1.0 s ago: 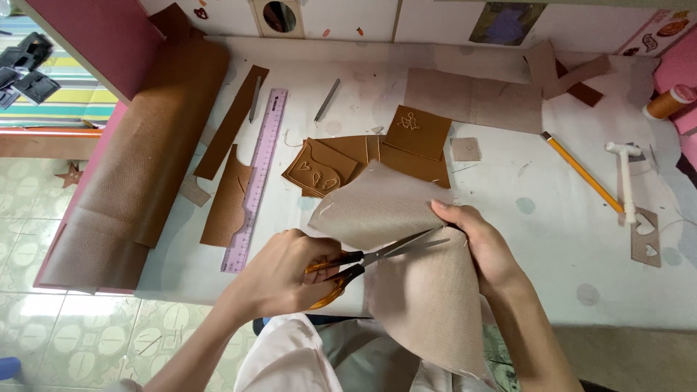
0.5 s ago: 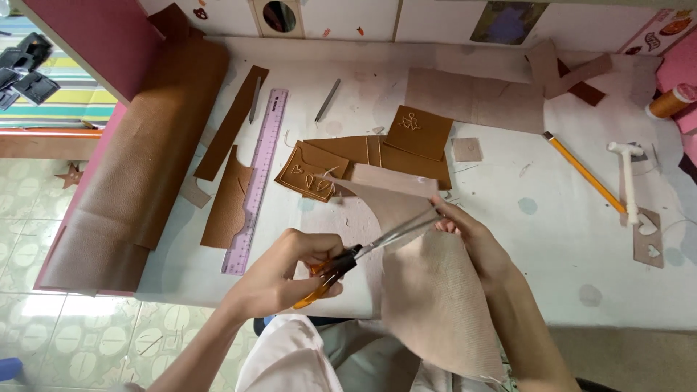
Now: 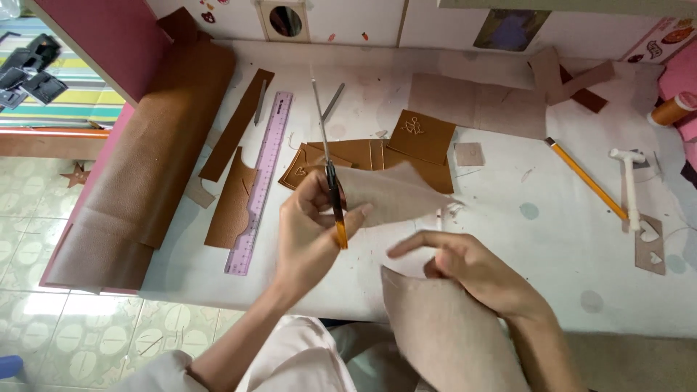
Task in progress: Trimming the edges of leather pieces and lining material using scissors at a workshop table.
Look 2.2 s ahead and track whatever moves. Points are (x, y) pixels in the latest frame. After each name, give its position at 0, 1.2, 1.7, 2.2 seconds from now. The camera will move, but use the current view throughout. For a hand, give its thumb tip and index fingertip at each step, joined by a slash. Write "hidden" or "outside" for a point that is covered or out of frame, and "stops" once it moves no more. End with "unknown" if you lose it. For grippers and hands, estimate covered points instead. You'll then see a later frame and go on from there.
orange-handled scissors: (330, 169) (406, 137) (349, 107) (331, 102)
large beige lining fabric: (452, 332) (608, 167) (578, 194) (578, 194)
small beige lining piece: (392, 196) (554, 174) (554, 174) hidden
left hand: (370, 208)/(347, 200) (413, 181)/(412, 183) (332, 127)/(325, 116) (311, 121)/(305, 95)
right hand: (433, 250)/(396, 262) (673, 128)/outside unknown

